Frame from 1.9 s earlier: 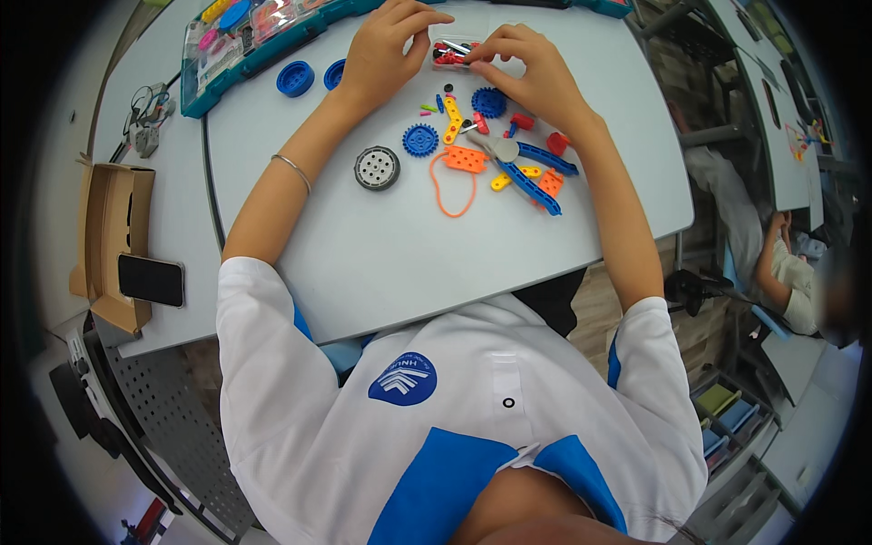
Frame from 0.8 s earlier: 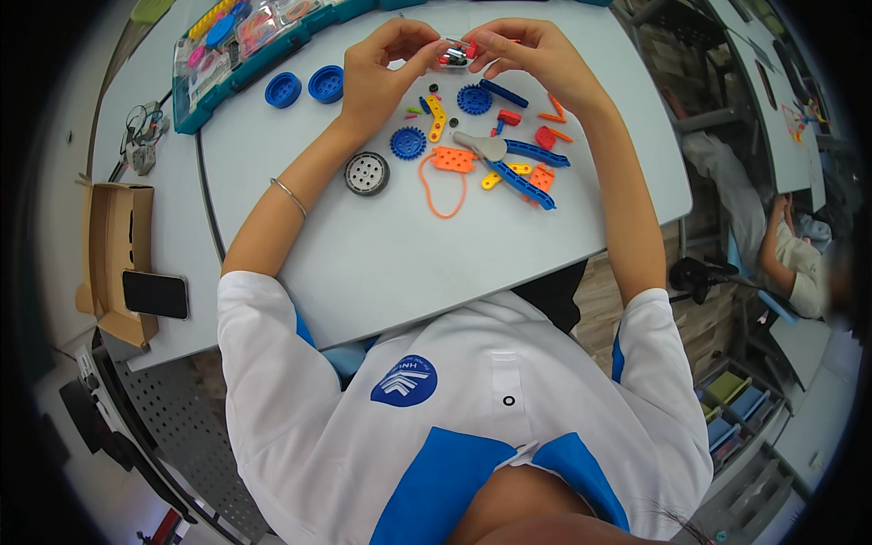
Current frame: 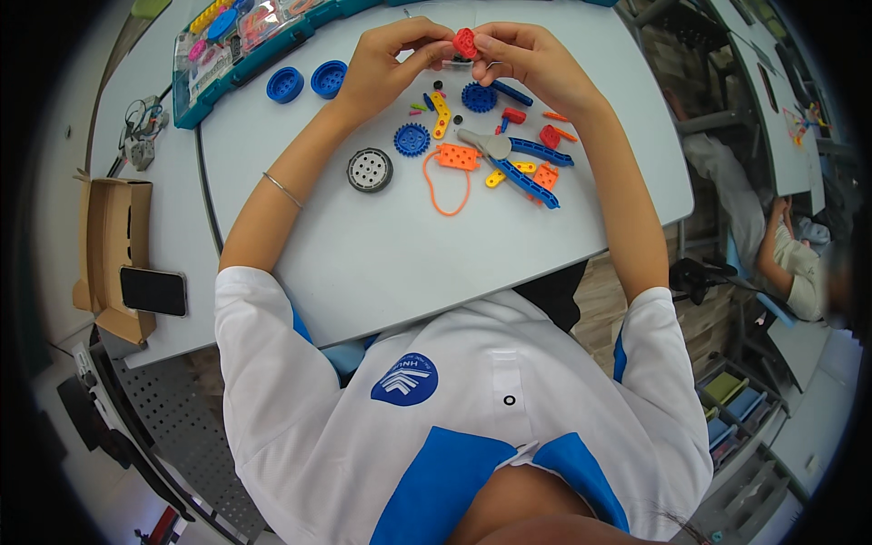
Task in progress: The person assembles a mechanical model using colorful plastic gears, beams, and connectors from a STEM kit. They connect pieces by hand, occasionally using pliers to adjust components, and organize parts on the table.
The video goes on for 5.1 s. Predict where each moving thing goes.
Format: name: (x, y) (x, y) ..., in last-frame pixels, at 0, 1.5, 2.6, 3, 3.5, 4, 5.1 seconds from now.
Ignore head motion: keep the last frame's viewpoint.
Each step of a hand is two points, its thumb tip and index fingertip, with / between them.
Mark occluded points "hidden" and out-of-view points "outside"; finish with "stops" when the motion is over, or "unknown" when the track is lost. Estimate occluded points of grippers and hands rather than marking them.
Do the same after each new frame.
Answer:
red plastic connector block: (466, 44) (464, 31) (445, 21) (451, 28) outside hidden hidden
blue-handled gray pliers: (499, 147) (499, 147) (507, 71) (493, 64) (513, 72) (504, 80) (500, 83)
clear box of colorful pins: (259, 26) (259, 26) (259, 26) (259, 26) (259, 26) (260, 29) (367, 112)
thin metal axle: (490, 64) hidden (407, 16) stops
left hand: (448, 52)/(458, 43) (446, 33)/(457, 14) (449, 32)/(451, 11) (448, 43)/(455, 19) outside (262, 5)/(237, 30) (375, 103)/(364, 82)
right hand: (475, 40)/(462, 51) (474, 47)/(470, 34) (510, 115)/(532, 68) (484, 101)/(507, 68) (501, 93)/(505, 101) (494, 104)/(498, 106) (489, 105)/(497, 107)

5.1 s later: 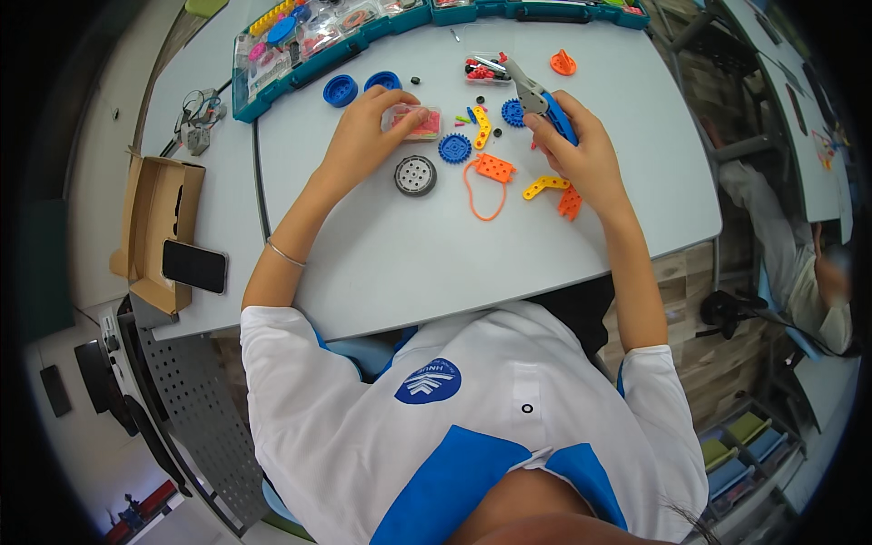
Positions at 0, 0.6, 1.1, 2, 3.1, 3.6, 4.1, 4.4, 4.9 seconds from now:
red plastic connector block: hidden hidden hidden (391, 144) (367, 135) hidden hidden hidden hidden
blue-handled gray pliers: (535, 101) (490, 123) (457, 139) (421, 130) (457, 124) (531, 75) (565, 86) stops
left hand: (423, 115)/(413, 95) (408, 142)/(409, 111) (411, 146)/(413, 113) (426, 160)/(433, 118) (414, 137)/(410, 109) (407, 115)/(411, 104) (448, 129)/(449, 118) (463, 127)/(458, 111) (464, 124)/(463, 115)
right hand: (524, 119)/(532, 123) (493, 143)/(508, 136) (467, 154)/(479, 135) (444, 147)/(445, 119) (500, 132)/(490, 112) (549, 108)/(558, 76) (553, 92)/(556, 72) (507, 98)/(507, 95) (499, 100)/(506, 96)

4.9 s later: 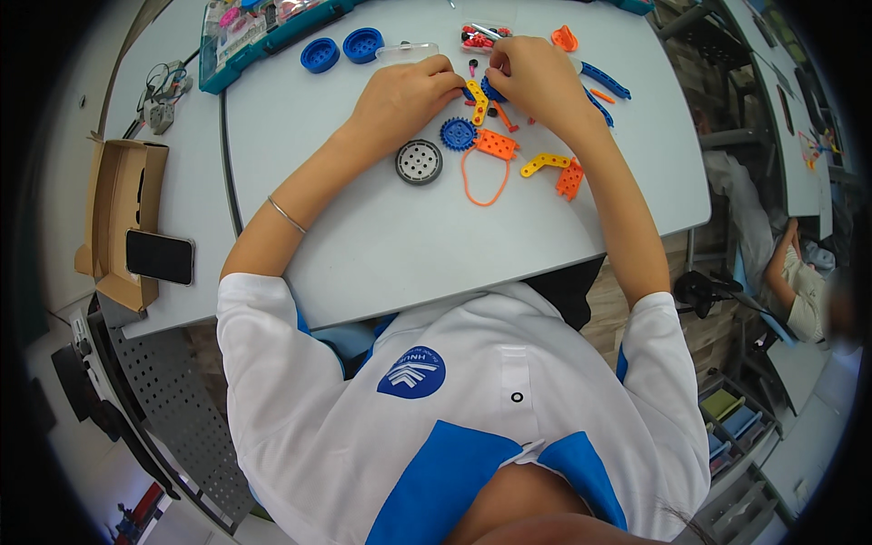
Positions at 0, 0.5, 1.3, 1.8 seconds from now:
yellow curved beam: (481, 102) (454, 102) stops
short blue peg: (467, 93) (413, 109) stops
left hand: (457, 93)/(456, 84) (419, 78)/(416, 66) (399, 118)/(393, 113) (394, 91)/(387, 84)
right hand: (494, 71)/(501, 67) (500, 82)/(506, 76) (432, 71)/(423, 58) (444, 72)/(420, 50)

